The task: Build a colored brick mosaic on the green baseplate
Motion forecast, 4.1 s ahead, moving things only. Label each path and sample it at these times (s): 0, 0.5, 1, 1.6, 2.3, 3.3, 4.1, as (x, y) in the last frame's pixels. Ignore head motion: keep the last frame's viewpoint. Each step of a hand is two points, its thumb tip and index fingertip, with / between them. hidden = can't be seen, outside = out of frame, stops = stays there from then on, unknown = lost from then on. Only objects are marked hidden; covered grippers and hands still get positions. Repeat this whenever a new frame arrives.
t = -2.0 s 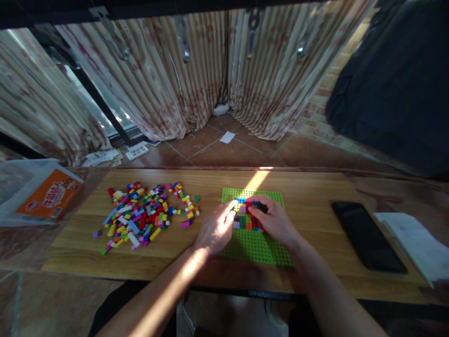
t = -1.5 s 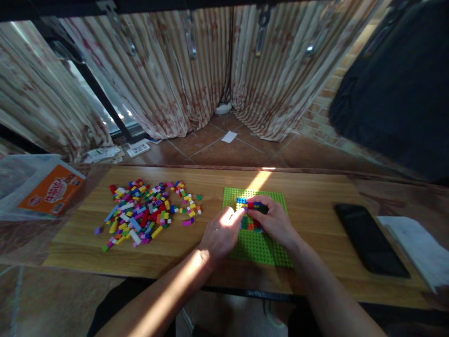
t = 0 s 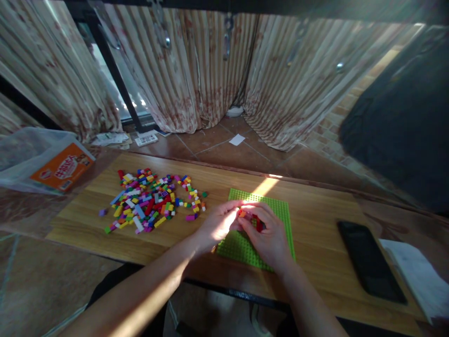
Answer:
small red-orange brick: (241, 213) (272, 207) (256, 215) stops
left hand: (245, 209)/(249, 204) (236, 208)/(240, 202) (240, 213)/(243, 207) (241, 214)/(245, 209) (240, 216)/(244, 212) (189, 204)/(195, 206) (159, 208)/(167, 207)
right hand: (242, 219)/(239, 213) (270, 211)/(272, 205) (256, 216)/(254, 215) (263, 211)/(262, 209) unknown

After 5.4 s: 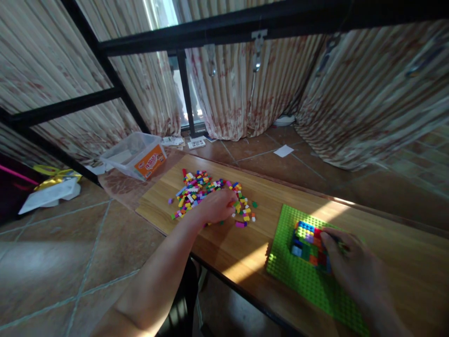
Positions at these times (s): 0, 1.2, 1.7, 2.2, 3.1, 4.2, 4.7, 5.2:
small yellow brick: hidden (318, 240) (340, 242) (326, 242) (327, 241) (327, 238) (331, 239) (331, 239)
left hand: (232, 209)/(235, 207) (307, 245)/(301, 247) (298, 234)/(296, 234) (299, 238)/(295, 239) (299, 241)/(295, 241) (300, 243)/(296, 242) (300, 240)/(300, 240) (308, 236)/(308, 239)
right hand: (323, 234)/(320, 234) (320, 244)/(313, 245) (346, 247)/(338, 246) (330, 242)/(325, 246) (330, 240)/(325, 250) (328, 239)/(327, 239) (340, 237)/(336, 238) (312, 242)/(310, 236)

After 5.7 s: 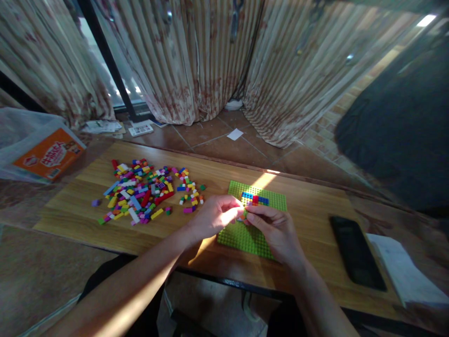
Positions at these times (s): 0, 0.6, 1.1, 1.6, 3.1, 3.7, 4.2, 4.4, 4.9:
orange brick: hidden hidden hidden hidden hidden hidden (236, 208) (241, 210) (254, 213)
small lime green brick: (244, 210) (271, 200) (260, 207) (260, 212) hidden (260, 213) stops
left hand: (243, 211)/(242, 218) (238, 204)/(239, 211) (233, 200)/(234, 204) (224, 200)/(224, 206) (225, 204)/(222, 204) (231, 206)/(235, 202) (237, 209)/(240, 202) (241, 213)/(243, 205) (238, 214)/(240, 212)
right hand: (247, 217)/(247, 209) (273, 204)/(270, 194) (264, 211)/(260, 204) (256, 214)/(257, 210) (261, 204)/(264, 199) (279, 198)/(271, 196) (237, 217)/(240, 203) (239, 215)/(239, 208) (252, 217)/(252, 209)

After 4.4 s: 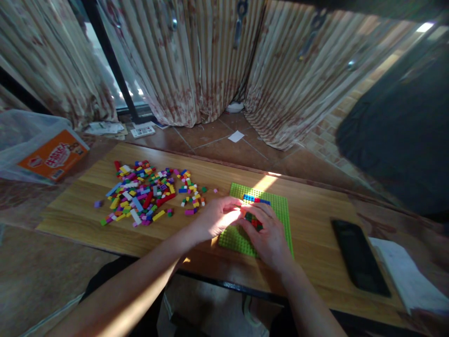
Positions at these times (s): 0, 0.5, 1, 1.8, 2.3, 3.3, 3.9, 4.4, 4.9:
orange brick: (243, 213) (255, 215) (254, 216) (248, 214) (247, 215) (205, 224) (201, 220) stops
left hand: (243, 215)/(245, 207) (239, 216)/(242, 215) (239, 220)/(243, 217) (239, 219)/(242, 214) (239, 219)/(243, 214) (150, 190)/(159, 187) (159, 188)/(170, 183) (183, 199)/(190, 198) (126, 164)/(123, 158)
right hand: (241, 218)/(241, 210) (254, 220)/(253, 212) (253, 221)/(255, 216) (247, 217)/(251, 214) (254, 218)/(244, 211) (208, 226)/(206, 221) (211, 225)/(207, 220) (212, 228)/(208, 224) (210, 231)/(209, 225)

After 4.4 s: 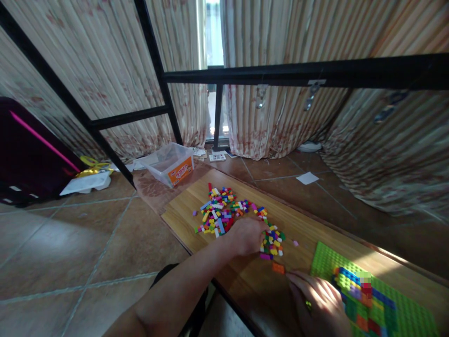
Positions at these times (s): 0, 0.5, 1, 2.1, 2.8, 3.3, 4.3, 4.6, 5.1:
green baseplate: (368, 310) (368, 310) (368, 310) (368, 310) (368, 310) (368, 310) (370, 320) (369, 326) (375, 328)
gray brick: hidden hidden hidden hidden (307, 265) (310, 260) (334, 276) (366, 291) (357, 293)
left hand: (263, 236)/(267, 237) (219, 185)/(216, 179) (225, 197)/(231, 195) (238, 232)/(243, 225) (309, 277)/(317, 274) (311, 271)/(320, 261) (326, 285)/(339, 274) (333, 293)/(344, 272) (339, 303)/(358, 293)
right hand: (294, 286)/(288, 277) (293, 290)/(288, 280) (292, 288)/(287, 280) (293, 282)/(285, 279) (307, 275)/(303, 276) (328, 281)/(313, 279) (344, 285)/(337, 279) (375, 299)/(368, 292) (362, 300)/(365, 298)

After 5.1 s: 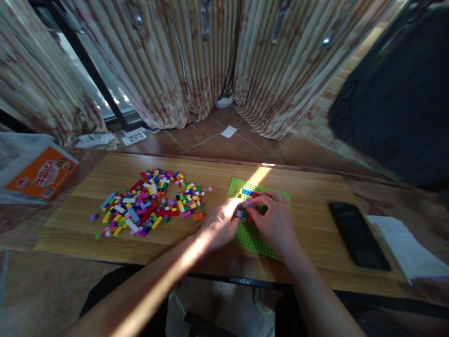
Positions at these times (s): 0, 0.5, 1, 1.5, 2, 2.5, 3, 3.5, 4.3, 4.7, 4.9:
left hand: (237, 218)/(246, 205) (238, 223)/(251, 207) (240, 222)/(247, 206) (243, 215)/(246, 212) (238, 217)/(247, 205) (237, 222)/(243, 195) (238, 220)/(242, 189) (240, 220)/(243, 192) (240, 218)/(241, 189) (241, 220)/(249, 192) (241, 219)/(249, 192)
right hand: (250, 207)/(251, 204) (262, 203)/(264, 203) (258, 207)/(263, 204) (257, 206)/(261, 202) (264, 202)/(266, 201) (264, 200)/(264, 194) (259, 200)/(254, 191) (257, 200)/(250, 193) (251, 191)/(248, 192) stops

